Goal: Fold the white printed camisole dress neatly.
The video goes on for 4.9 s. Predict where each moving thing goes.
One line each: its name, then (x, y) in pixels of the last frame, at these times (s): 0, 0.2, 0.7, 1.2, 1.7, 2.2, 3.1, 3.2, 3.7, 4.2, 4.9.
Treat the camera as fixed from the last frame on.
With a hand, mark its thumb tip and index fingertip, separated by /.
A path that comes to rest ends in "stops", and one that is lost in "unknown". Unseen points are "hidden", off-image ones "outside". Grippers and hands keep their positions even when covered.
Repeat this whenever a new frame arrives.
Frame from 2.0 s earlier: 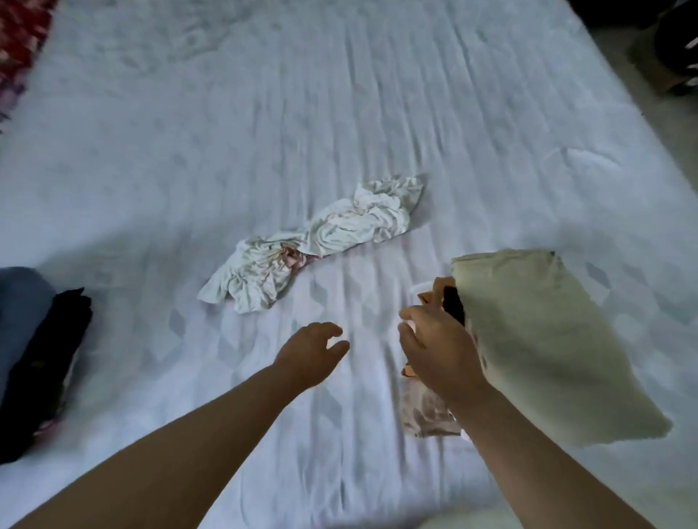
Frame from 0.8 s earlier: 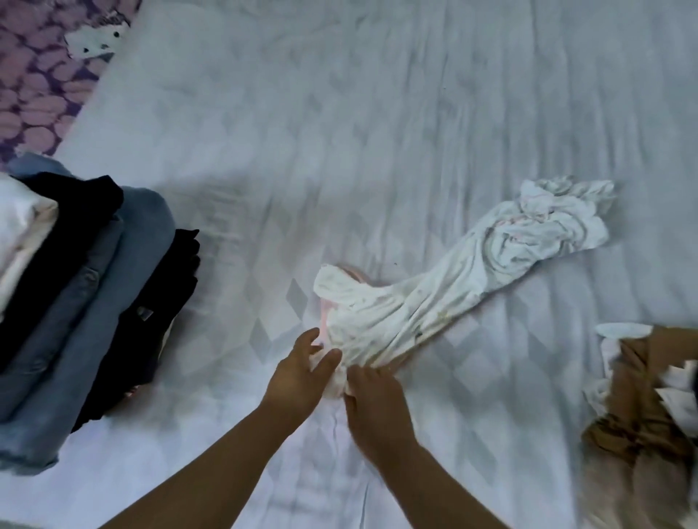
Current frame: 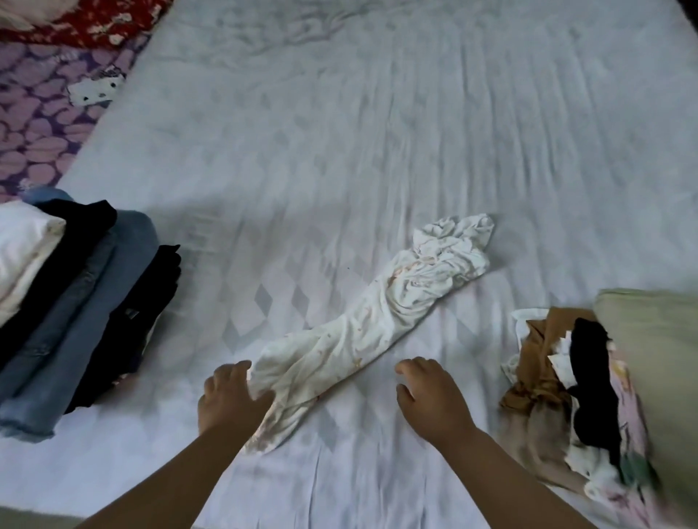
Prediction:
white printed dress with pink collar: (371, 322) (371, 320) (360, 304) (382, 264) (383, 269) (325, 353) (357, 280) (361, 266) (473, 246) (440, 246) (406, 291)
left hand: (271, 387)/(248, 358) (296, 363)/(272, 328) (315, 291)/(327, 303) (326, 154)/(353, 176) unknown
right hand: (403, 383)/(398, 375) (398, 376)/(391, 362) (363, 362)/(363, 312) (496, 153)/(461, 180) unknown

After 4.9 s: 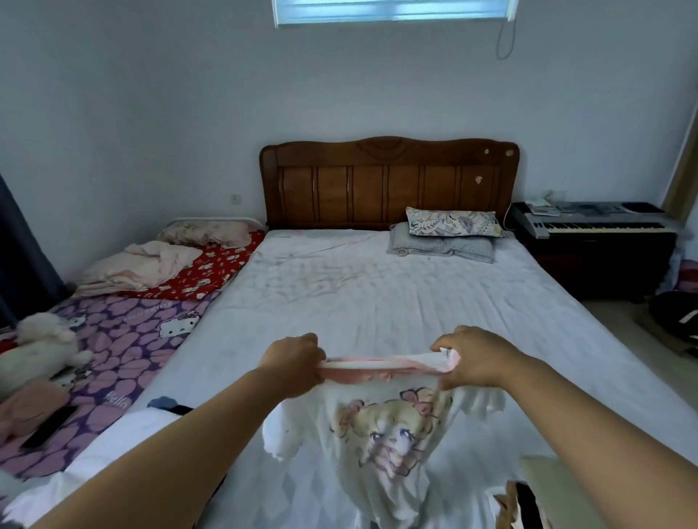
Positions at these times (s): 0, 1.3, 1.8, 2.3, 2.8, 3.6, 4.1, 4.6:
white printed dress with pink collar: (384, 442) (373, 463) (374, 408) (388, 290) (371, 432) (363, 500) (361, 499) (358, 493)
left hand: (328, 372)/(325, 356) (333, 420)/(323, 407) (339, 339)/(343, 337) (332, 267)/(335, 268) (309, 482)/(318, 468) outside (286, 526)/(271, 518) (236, 526)/outside
right hand: (435, 387)/(434, 360) (404, 423)/(409, 403) (418, 339)/(413, 336) (427, 281)/(420, 273) outside/(426, 503) outside outside outside

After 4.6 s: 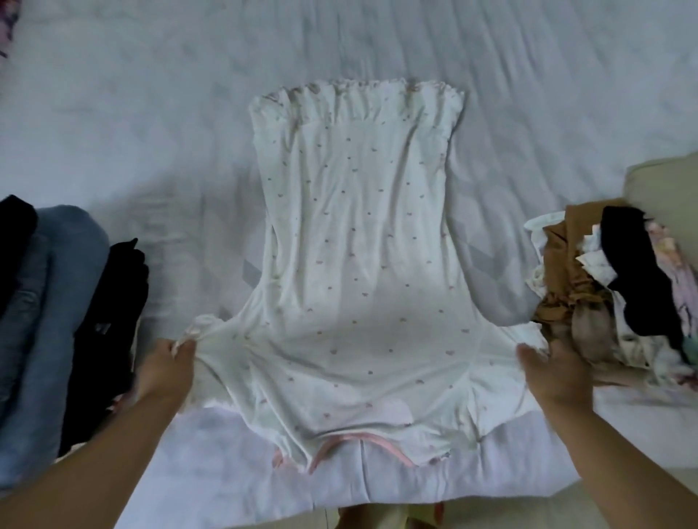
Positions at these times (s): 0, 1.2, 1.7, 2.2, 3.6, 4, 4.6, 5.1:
white printed dress with pink collar: (358, 273) (360, 271) (366, 306) (366, 264) (371, 322) (377, 329) (375, 285) (373, 305)
left hand: (190, 340)/(181, 353) (282, 423)/(304, 388) (282, 482)/(295, 469) (268, 353)/(281, 362) (292, 459)/(306, 433) (290, 409)/(276, 416) (310, 365)/(305, 332) (289, 402)/(294, 394)
right hand: (523, 344)/(535, 353) (462, 440)/(416, 393) (457, 484)/(449, 459) (464, 330)/(452, 334) (485, 464)/(461, 438) (486, 404)/(477, 405) (451, 372)/(436, 326) (465, 382)/(450, 375)

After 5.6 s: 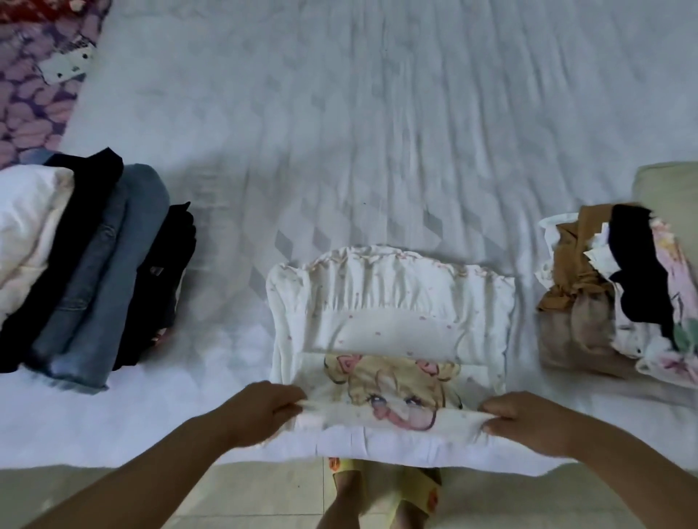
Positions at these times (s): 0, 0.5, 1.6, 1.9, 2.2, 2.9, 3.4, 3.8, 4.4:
white printed dress with pink collar: (390, 347) (391, 300) (317, 275) (314, 290) (320, 284) (331, 297) (425, 284) outside outside
left hand: (303, 399)/(308, 402) (308, 245)/(307, 253) (258, 334)/(264, 321) (260, 317)/(259, 306) (317, 307)/(311, 276) (312, 297)/(306, 261) (406, 272)/(393, 227) outside outside
right hand: (480, 423)/(493, 435) (478, 262)/(482, 259) (270, 279)/(295, 255) (348, 299)/(358, 296) (348, 296)/(352, 301) (348, 301)/(346, 269) (462, 291)/(479, 238) outside outside

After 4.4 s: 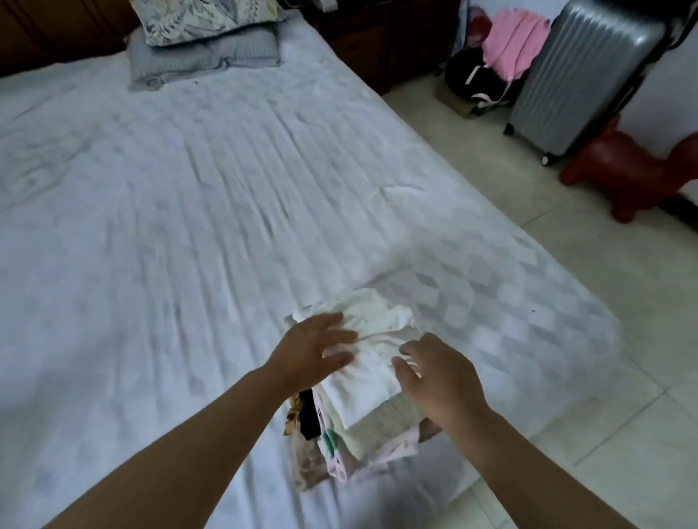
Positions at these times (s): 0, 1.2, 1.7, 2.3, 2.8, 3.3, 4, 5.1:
white printed dress with pink collar: (365, 351) (356, 361) (362, 367) (358, 365) (357, 367) (387, 363) (379, 353) (443, 289)
folded clothes stack with olive green top: (376, 428) (356, 410) (360, 413) (361, 410) (359, 412) (389, 412) (394, 397) (460, 339)
left hand: (355, 353)/(354, 333) (365, 386)/(309, 334) (370, 394)/(322, 337) (367, 392)/(317, 337) (364, 395)/(317, 338) (395, 384)/(344, 325) (397, 369)/(339, 324) (456, 307)/(401, 254)
right hand: (393, 353)/(398, 344) (354, 368)/(384, 318) (356, 375)/(390, 331) (351, 371)/(392, 320) (354, 375)/(393, 325) (387, 367)/(415, 326) (383, 354)/(399, 313) (456, 294)/(461, 255)

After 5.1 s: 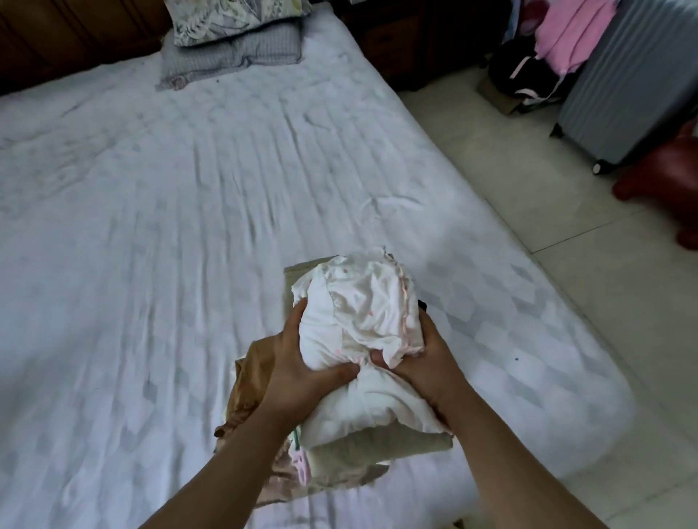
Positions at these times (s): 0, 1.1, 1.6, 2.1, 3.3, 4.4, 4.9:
white printed dress with pink collar: (358, 340) (557, 320) (553, 329) stops
folded clothes stack with olive green top: (365, 404) (556, 369) (519, 359) stops
folded clothes stack with brown ruffled top: (256, 409) (256, 409) (256, 409) (256, 409) (354, 416) (418, 412) (413, 390)
left hand: (363, 365)/(311, 295) (562, 337)/(531, 275) (558, 350)/(530, 307) (333, 375)/(299, 350) (324, 409)/(298, 356) (416, 404)/(401, 361) (344, 439)/(325, 401)
right hand: (362, 351)/(393, 299) (564, 327)/(591, 274) (551, 317)/(534, 299) (400, 371)/(396, 361) (352, 395)/(367, 341) (441, 386)/(436, 371) (373, 398)/(373, 377)

